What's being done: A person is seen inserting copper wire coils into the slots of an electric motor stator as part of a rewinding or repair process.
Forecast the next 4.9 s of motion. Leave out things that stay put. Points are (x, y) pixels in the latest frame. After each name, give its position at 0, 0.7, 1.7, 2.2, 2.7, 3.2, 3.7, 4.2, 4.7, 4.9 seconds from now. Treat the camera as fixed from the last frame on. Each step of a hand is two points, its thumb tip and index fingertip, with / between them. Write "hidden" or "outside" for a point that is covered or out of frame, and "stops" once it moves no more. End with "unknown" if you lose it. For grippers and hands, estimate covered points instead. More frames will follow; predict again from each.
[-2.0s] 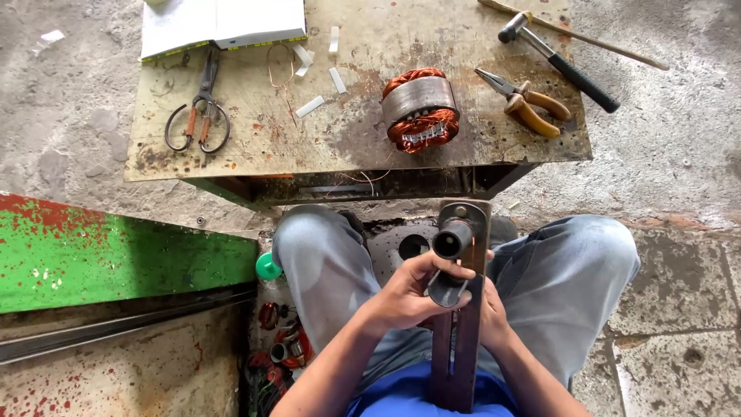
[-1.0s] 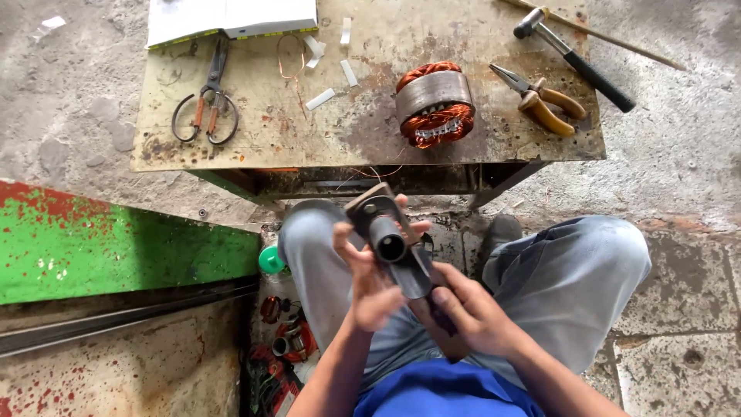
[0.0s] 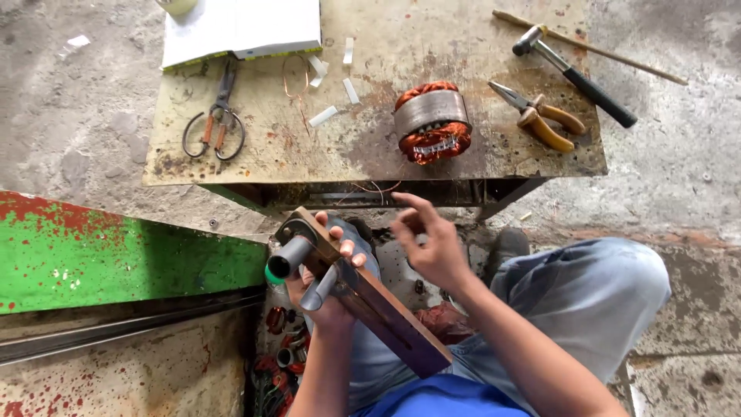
slotted wooden winding jig with grey pipes: (362, 292) (355, 300) (364, 280) (330, 275) (323, 288) (329, 302) (422, 294) (432, 291) (426, 290) (423, 288)
thin white wire guide tube: (380, 193) (380, 193) (375, 186) (349, 193) (317, 197) (338, 204) (465, 248) hidden hidden hidden
left hand: (284, 260)/(321, 217) (284, 266)/(334, 230) (284, 259)/(332, 217) (246, 261)/(287, 211) (242, 262)/(282, 213) (246, 285)/(287, 237) (379, 228)/(427, 218) (389, 218)/(426, 210) (379, 220)/(418, 213) (376, 219)/(416, 211)
right hand: (396, 226)/(396, 197) (354, 211)/(339, 200) (376, 208)/(383, 183) (351, 207)/(339, 210) (318, 213)/(319, 207) (338, 229)/(358, 217) (470, 259)/(456, 238) (451, 206)/(441, 187) (433, 170)/(428, 163) (432, 171)/(426, 165)

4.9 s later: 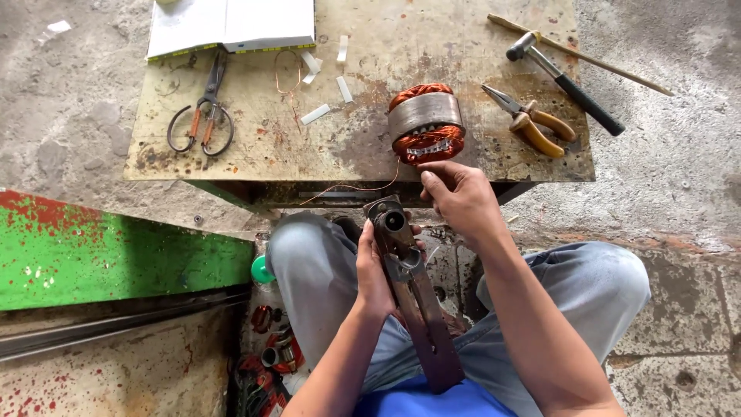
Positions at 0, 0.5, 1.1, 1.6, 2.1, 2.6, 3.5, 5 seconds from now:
slotted wooden winding jig with grey pipes: (415, 292) (421, 283) (444, 271) (436, 268) (440, 265) (441, 274) (434, 265) (422, 242)
thin white wire guide tube: hidden hidden hidden hidden (498, 243) hidden hidden (459, 208)
thin copper winding wire: hidden hidden hidden hidden hidden hidden (457, 190) (445, 213)
left hand: (369, 222)/(408, 214) (390, 207)/(428, 207) (414, 184)/(442, 193) (425, 164)/(452, 192) (422, 162)/(459, 186) (420, 169)/(444, 181) (422, 159)/(451, 183) (427, 216)/(411, 199)
right hand: (427, 174)/(420, 168) (444, 202)/(445, 175) (459, 181)/(447, 170) (458, 181)/(442, 171) (498, 272)/(485, 245) (418, 214)/(415, 219) (437, 196)/(443, 170) (445, 219)/(426, 200)

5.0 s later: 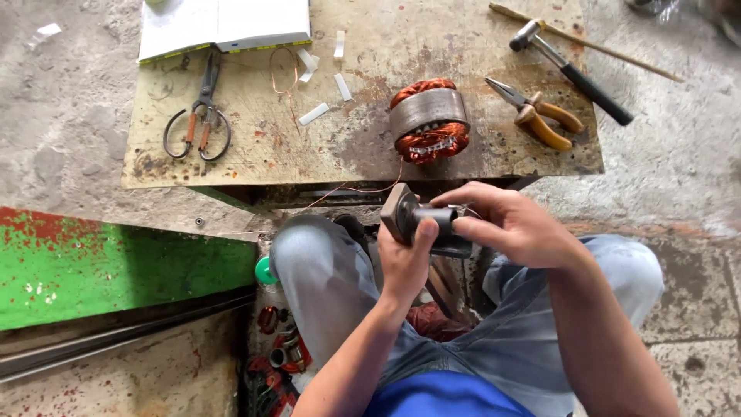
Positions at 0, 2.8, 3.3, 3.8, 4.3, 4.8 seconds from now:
slotted wooden winding jig with grey pipes: (431, 246) hidden hidden (364, 210) (401, 219) (514, 173)
thin white wire guide tube: (468, 211) hidden hidden hidden (532, 227) hidden

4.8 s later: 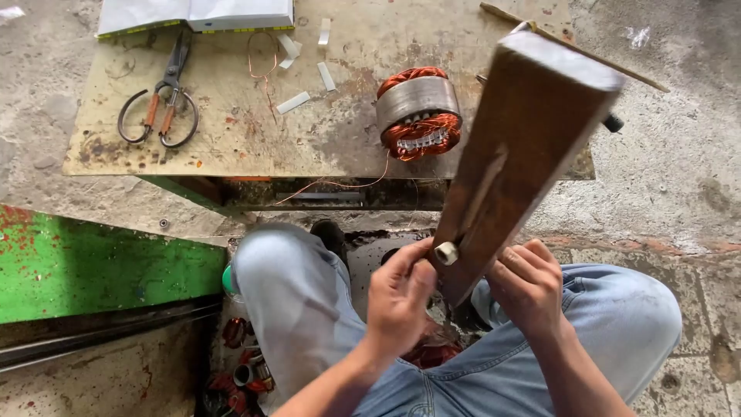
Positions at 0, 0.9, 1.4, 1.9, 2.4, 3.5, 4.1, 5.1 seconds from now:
slotted wooden winding jig with grey pipes: (504, 174) (475, 144) (477, 138) (506, 141) (511, 141) (526, 140) (530, 135) (569, 133)
thin copper winding wire: hidden hidden hidden hidden (468, 253) (484, 259) (479, 258) (505, 259)
left hand: (433, 269)/(440, 242) (437, 273)/(419, 234) (433, 269)/(425, 236) (429, 271)/(431, 247) (431, 268)/(426, 238) (447, 278)/(437, 241) (444, 275)/(433, 237) (449, 267)/(446, 229)
right hand: (486, 260)/(482, 265) (484, 291)/(481, 280) (472, 338)/(457, 327) (475, 254)/(471, 256) (493, 254)/(530, 263) (476, 351)/(468, 351) (473, 325)/(466, 330) (526, 242)/(509, 230)

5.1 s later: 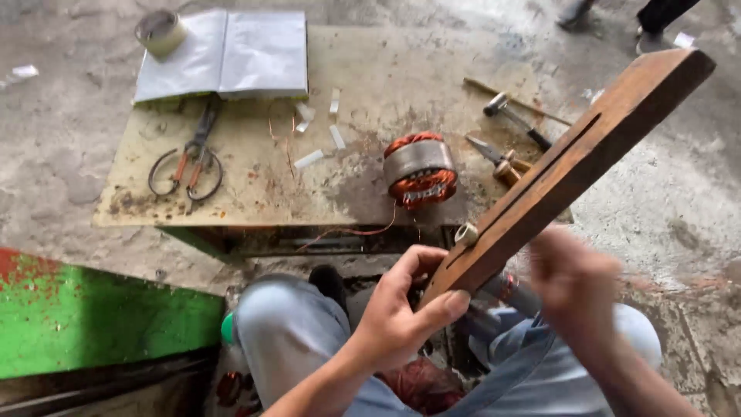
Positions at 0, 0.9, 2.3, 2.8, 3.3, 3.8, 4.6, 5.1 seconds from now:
slotted wooden winding jig with grey pipes: (550, 185) (515, 147) (515, 172) (522, 172) (500, 152) (507, 157) (507, 139) (519, 135)
thin copper winding wire: (507, 288) (483, 268) (497, 276) (495, 274) (490, 259) (496, 255) (487, 247) (487, 262)
left hand: (464, 295)/(456, 264) (445, 280)/(438, 254) (453, 283)/(453, 259) (455, 284)/(445, 260) (449, 272)/(441, 247) (453, 263)/(447, 241) (454, 259)/(443, 238) (457, 266)/(452, 243)
right hand: (522, 274)/(507, 264) (513, 285)/(500, 271) (492, 292)/(484, 263) (501, 332)/(483, 311) (490, 308)/(478, 303) (509, 235)/(494, 227) (492, 336)/(475, 331) (502, 300)/(506, 303)

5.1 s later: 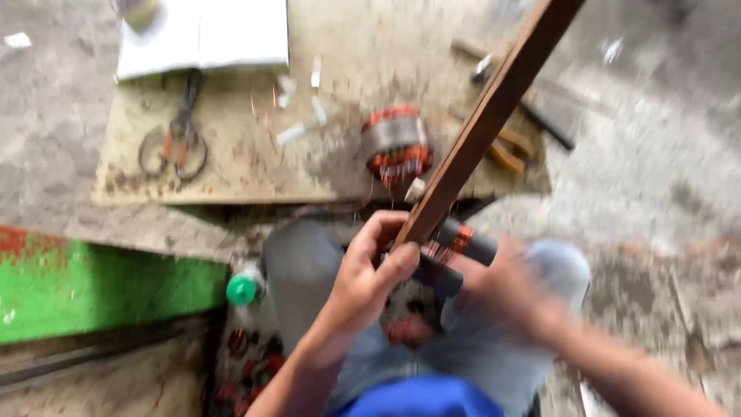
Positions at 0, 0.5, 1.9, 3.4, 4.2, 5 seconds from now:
slotted wooden winding jig with grey pipes: (477, 125) (477, 145) (472, 131) (481, 133) (491, 137) (468, 162)
thin copper winding wire: (457, 242) (451, 256) (444, 241) (453, 239) (455, 252) (455, 248)
right hand: (477, 274)/(482, 276) (498, 263)/(466, 246) (447, 315)/(426, 313) (433, 312)/(420, 312) (466, 251)/(457, 246) (436, 299)/(435, 290)

